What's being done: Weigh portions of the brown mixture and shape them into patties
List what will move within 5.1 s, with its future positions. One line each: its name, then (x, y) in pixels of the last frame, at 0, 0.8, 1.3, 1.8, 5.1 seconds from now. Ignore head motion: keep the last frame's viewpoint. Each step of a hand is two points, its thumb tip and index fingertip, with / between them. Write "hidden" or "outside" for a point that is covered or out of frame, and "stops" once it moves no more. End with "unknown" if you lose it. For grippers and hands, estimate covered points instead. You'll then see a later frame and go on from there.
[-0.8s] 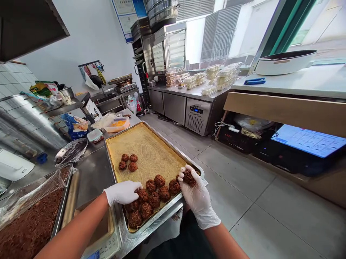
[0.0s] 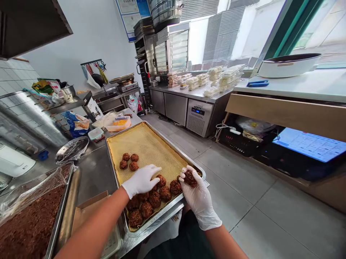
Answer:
bunch of brown patties: (142, 196) (155, 191) (155, 191) (155, 191) hidden
bunch of brown patties: (132, 163) (135, 160) (135, 158) (170, 162) hidden
left hand: (158, 179)/(161, 170) (141, 167)/(130, 157) (138, 162)/(134, 158) (171, 165)/(169, 160) (17, 230)/(14, 233)
right hand: (193, 171)/(189, 167) (194, 172)/(189, 167) (194, 172)/(190, 168) (190, 177)/(185, 175) outside

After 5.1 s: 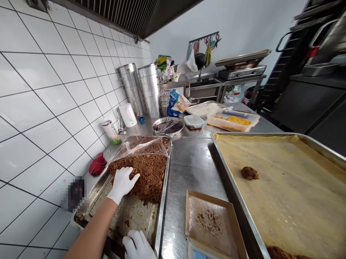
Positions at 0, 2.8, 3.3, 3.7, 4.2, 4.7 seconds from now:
large lump of brown mixture: (130, 186) (122, 186) (122, 188) (124, 189) (122, 187) (134, 217)
left hand: (138, 174)/(134, 173) (120, 177)/(124, 178) (119, 178)/(120, 174) (129, 171)/(124, 165) (128, 170)/(127, 167) (137, 195)/(134, 193)
right hand: (126, 243)/(124, 241) (133, 242)/(127, 242) unknown

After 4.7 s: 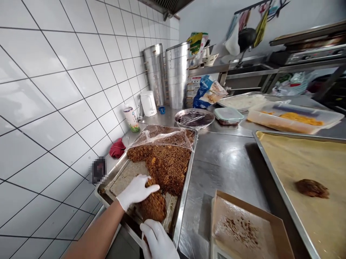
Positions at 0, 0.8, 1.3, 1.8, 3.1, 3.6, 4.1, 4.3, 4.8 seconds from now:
small ball of brown mixture: hidden (151, 244) (180, 237) (184, 224) hidden hidden hidden hidden hidden
large lump of brown mixture: (153, 204) (153, 207) (161, 213) (156, 221) (152, 206) (157, 227) (160, 208) (167, 225) (198, 220)
left hand: (158, 185)/(154, 182) (153, 177)/(156, 181) (169, 212)/(166, 192) (157, 210)/(158, 194) (126, 189)/(142, 175) (150, 212)/(149, 197) (149, 203)/(146, 187) (163, 219)/(152, 196) (158, 208)/(160, 180)
right hand: (151, 235)/(140, 226) (152, 239)/(142, 230) (175, 227)/(176, 221) (191, 219)/(187, 208) (170, 192)/(166, 180) unknown

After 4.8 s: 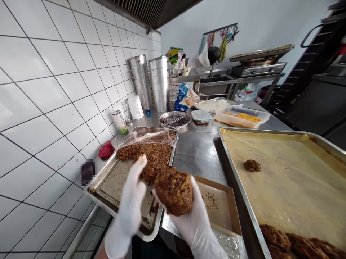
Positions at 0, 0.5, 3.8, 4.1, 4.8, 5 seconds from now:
large lump of brown mixture: (174, 191) hidden hidden hidden (173, 204) (163, 203)
scraps of brown mixture: hidden (134, 196) (155, 209) (154, 210) (126, 188) (146, 190)
left hand: (144, 184)/(145, 165) (134, 200)/(138, 196) (165, 211)/(159, 211) (162, 205)/(158, 213) (123, 172)/(120, 183) (136, 173)/(137, 190)

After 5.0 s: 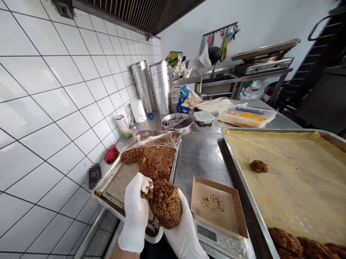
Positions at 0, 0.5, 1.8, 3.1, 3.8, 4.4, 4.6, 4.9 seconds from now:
large lump of brown mixture: (165, 204) (158, 203) (161, 208) (154, 187) (150, 201) (145, 200) (148, 206) (156, 187)
left hand: (138, 175)/(139, 191) (162, 202)/(160, 197) (156, 198)/(159, 194) (150, 198)/(146, 180) (155, 201)/(148, 183) (135, 194)/(135, 180) (146, 195)/(145, 189) (144, 181)/(143, 166)
right hand: (174, 188)/(165, 183) (166, 188)/(157, 184) (168, 190)/(162, 186) (167, 176)/(159, 170) (157, 187)/(152, 179) (159, 183)/(153, 175) (156, 187)/(153, 185) (168, 171)/(162, 165)

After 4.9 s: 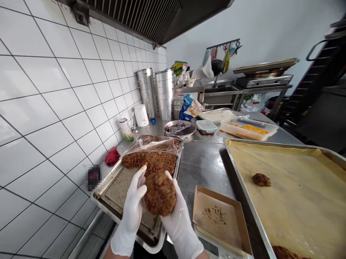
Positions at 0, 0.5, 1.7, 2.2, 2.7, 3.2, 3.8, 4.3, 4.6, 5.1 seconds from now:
large lump of brown mixture: (159, 194) (161, 199) outside outside outside outside outside outside outside outside
left hand: (149, 187)/(148, 172) (163, 191)/(162, 187) outside outside/(261, 240) outside outside outside outside outside outside
right hand: (172, 179)/(166, 172) (167, 178)/(160, 178) outside outside outside outside outside outside outside outside

